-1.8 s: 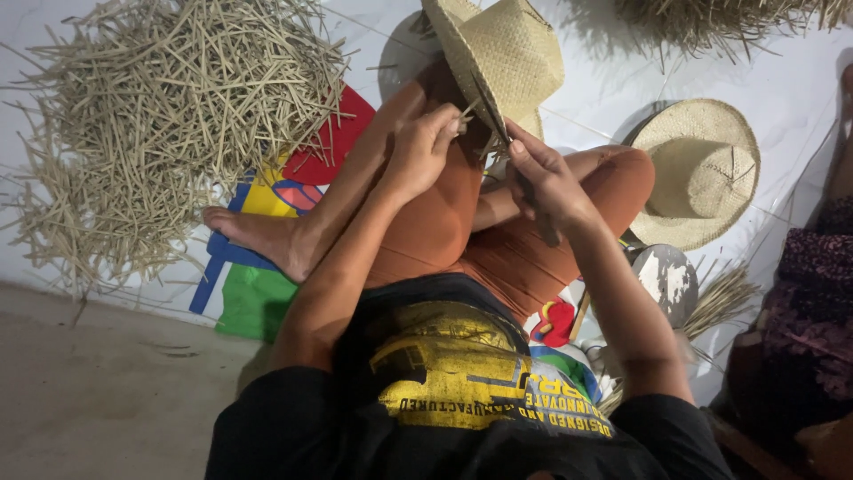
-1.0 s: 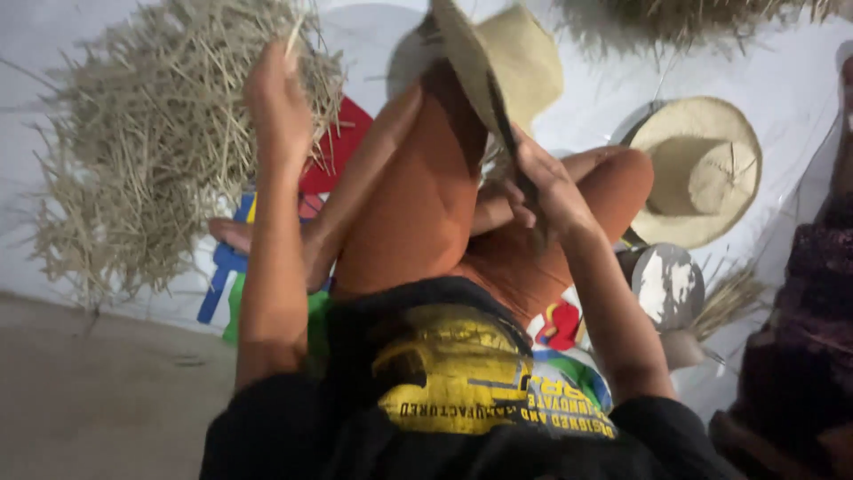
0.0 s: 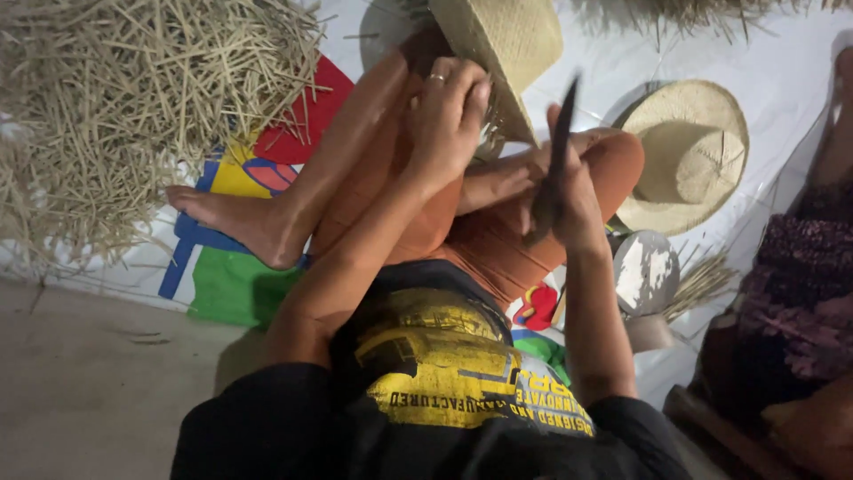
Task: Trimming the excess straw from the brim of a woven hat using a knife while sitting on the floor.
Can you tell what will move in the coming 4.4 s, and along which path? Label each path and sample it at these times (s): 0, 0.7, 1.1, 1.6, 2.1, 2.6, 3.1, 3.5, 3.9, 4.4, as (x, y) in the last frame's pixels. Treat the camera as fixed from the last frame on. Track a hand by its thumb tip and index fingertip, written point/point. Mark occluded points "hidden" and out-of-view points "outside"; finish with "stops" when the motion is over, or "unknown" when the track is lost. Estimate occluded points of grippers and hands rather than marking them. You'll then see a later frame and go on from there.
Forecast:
woven straw hat: (504, 47) (506, 48) (511, 47) (513, 47) (520, 54) (516, 52) (517, 52) (520, 55) (521, 56) (508, 49)
dark-bladed knife: (556, 157) (524, 137) (520, 132) (519, 137) (524, 127) (521, 129) (515, 130) (539, 141) (526, 122) (513, 121)
left hand: (485, 94)/(486, 88) (485, 92)/(488, 96) (502, 98)/(513, 97) (497, 74)/(509, 78) (434, 60)/(448, 69) (491, 94)/(498, 76) (497, 91)/(513, 89) (441, 24)/(453, 40) (468, 77)/(468, 87) (483, 88)/(489, 77)
right hand: (586, 165)/(552, 108) (525, 127)/(510, 98) (529, 124)/(516, 92) (529, 118)/(524, 84) (537, 104)/(506, 77) (531, 108)/(511, 78) (520, 115)/(515, 81) (549, 132)/(542, 102) (539, 98)/(513, 72) (520, 102)/(502, 72)

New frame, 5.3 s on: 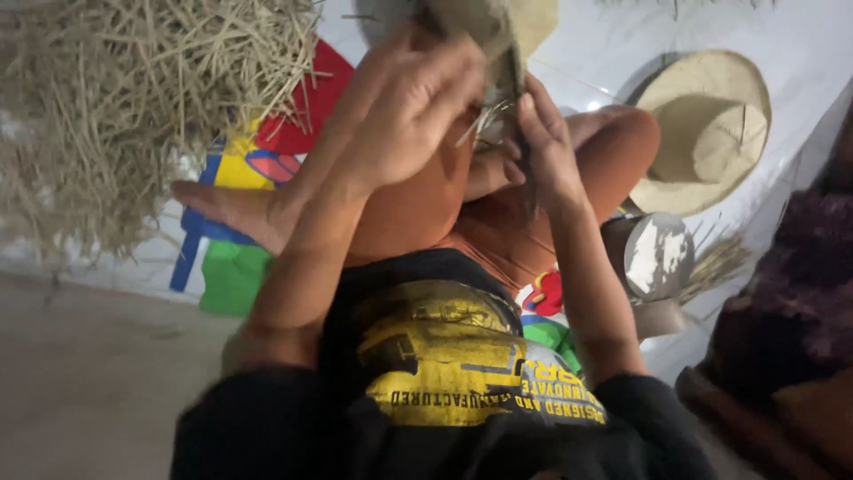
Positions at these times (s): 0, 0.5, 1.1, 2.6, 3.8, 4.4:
woven straw hat: (504, 27) (518, 31) (511, 36) (523, 42) (510, 36) (514, 37)
dark-bladed knife: (521, 123) (530, 107) (517, 115) (529, 112) (525, 130) (528, 109)
left hand: (460, 67)/(465, 78) (484, 70)/(489, 77) (483, 79)/(490, 64) (459, 68)/(463, 79) (395, 40)/(395, 54) (489, 74)/(497, 86)
right hand: (530, 95)/(519, 63) (543, 78)/(506, 60) (525, 93)/(502, 61) (544, 80)/(509, 59) (530, 113)/(516, 84) (542, 78)/(504, 56)

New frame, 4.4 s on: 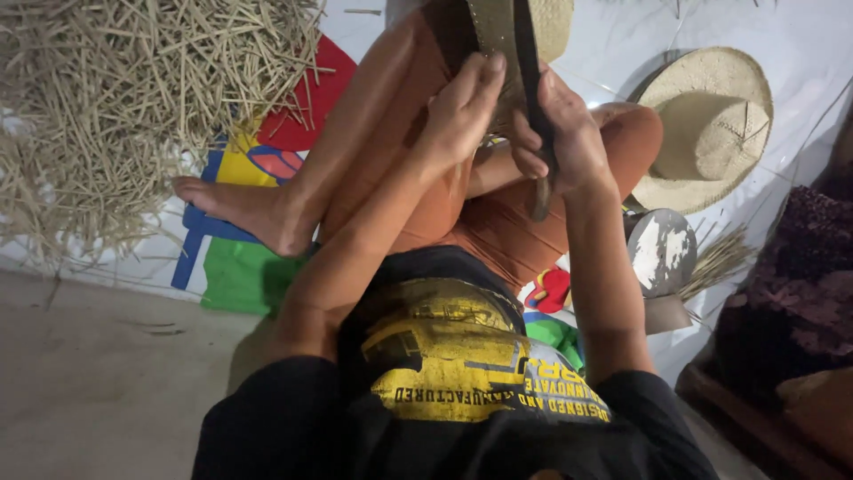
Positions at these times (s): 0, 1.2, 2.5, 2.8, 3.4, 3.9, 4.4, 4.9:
dark-bladed knife: (536, 107) (530, 116) (536, 118) (528, 108) (513, 113) (507, 112) (519, 113) (522, 113)
left hand: (496, 70)/(503, 82) (193, 3)/outside (370, 25)/(375, 29) (410, 32)/(418, 13) (485, 74)/(491, 58) (482, 88)/(500, 72) (390, 64)/(398, 58) (491, 78)/(494, 62)
right hand: (551, 75)/(511, 51) (543, 101)/(521, 64) (543, 101)/(530, 68) (541, 78)/(506, 50) (522, 93)/(503, 58) (508, 106)/(502, 65) (540, 100)/(525, 68) (535, 95)/(507, 65)

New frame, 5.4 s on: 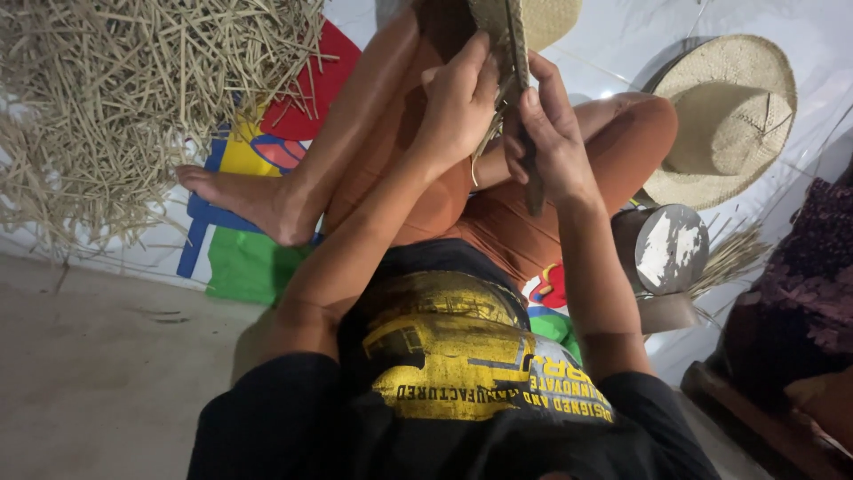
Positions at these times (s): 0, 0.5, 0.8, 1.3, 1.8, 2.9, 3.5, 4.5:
woven straw hat: (529, 24) (528, 25) (528, 23) (546, 26) (530, 25) (536, 24) (523, 24) (519, 21)
left hand: (495, 65)/(499, 52) (497, 59)/(502, 44) (503, 52)/(520, 49) (442, 19)/(454, 25) (495, 63)/(500, 55) (389, 21)/(375, 8) (469, 53)/(473, 46) (497, 59)/(499, 66)
right hand: (532, 89)/(517, 50) (530, 87)/(518, 43) (526, 88)/(526, 44) (557, 71)/(523, 30) (531, 85)/(514, 47) (555, 64)/(528, 65) (528, 84)/(518, 52) (535, 60)/(501, 39)

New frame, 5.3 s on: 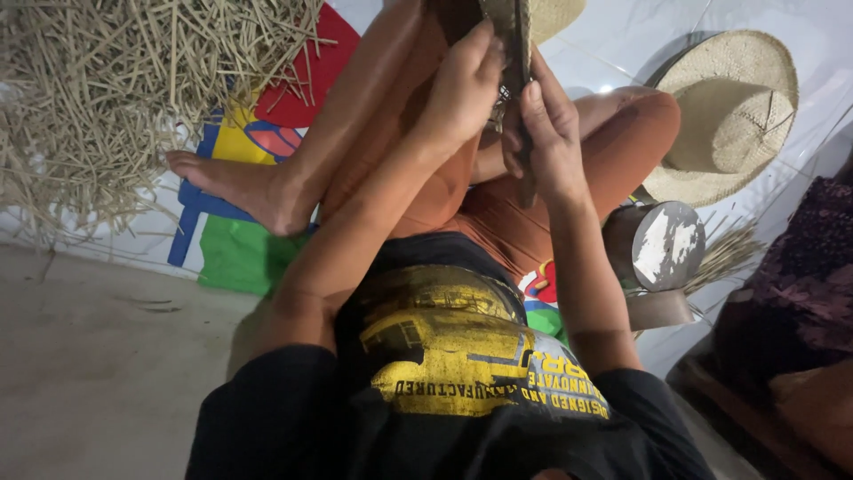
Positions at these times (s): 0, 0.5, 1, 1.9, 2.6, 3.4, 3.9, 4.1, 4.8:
woven straw hat: (533, 20) (551, 32) (536, 22) (541, 23) (542, 23) (535, 11) (534, 8) (548, 17) (527, 21)
dark-bladed knife: (522, 99) (541, 110) (552, 93) (530, 96) (552, 95) (538, 95) (537, 94) (559, 108) (547, 100)
left hand: (500, 49)/(505, 38) (378, 26)/(382, 24) (519, 58)/(526, 39) (513, 61)/(520, 49) (470, 21)/(473, 39) (500, 59)/(506, 21) (494, 40)/(510, 45) outside (509, 66)/(515, 52)
right hand: (532, 86)/(527, 42) (555, 93)/(535, 48) (570, 57)/(537, 21) (541, 80)/(540, 34) (570, 54)/(538, 61) (544, 83)/(528, 39) (544, 76)/(535, 35) (571, 90)/(557, 53) (559, 76)/(532, 35)

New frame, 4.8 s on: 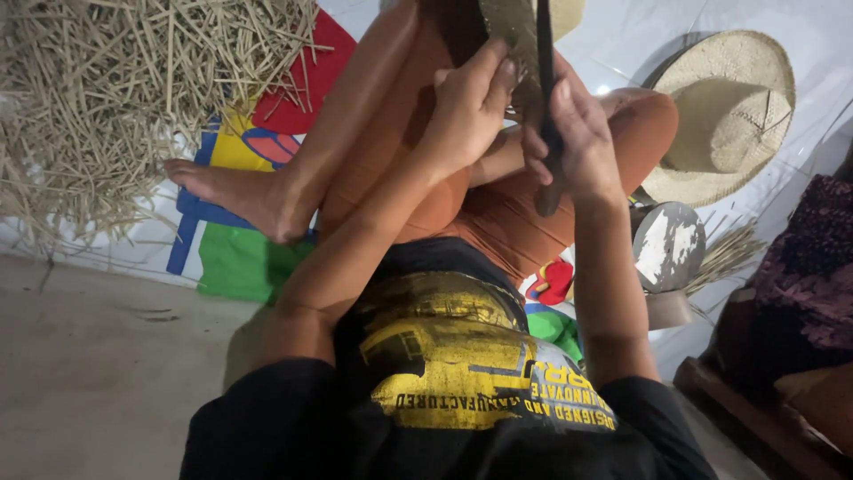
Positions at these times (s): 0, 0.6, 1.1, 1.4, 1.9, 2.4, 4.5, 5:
woven straw hat: (528, 24) (537, 20) (550, 30) (534, 28) (536, 24) (538, 33) (551, 33) (530, 29)
left hand: (510, 70)/(516, 55) (512, 62)/(523, 59) (433, 23)/(434, 10) (524, 68)/(527, 77) (513, 60)/(517, 38) (484, 37)/(496, 61) outside (512, 67)/(514, 66)
right hand: (561, 81)/(533, 39) (541, 91)/(533, 43) (583, 73)/(552, 75) (578, 59)/(542, 62) (548, 89)/(530, 48) (555, 89)/(544, 51) (564, 91)/(532, 46) (566, 58)/(522, 43)

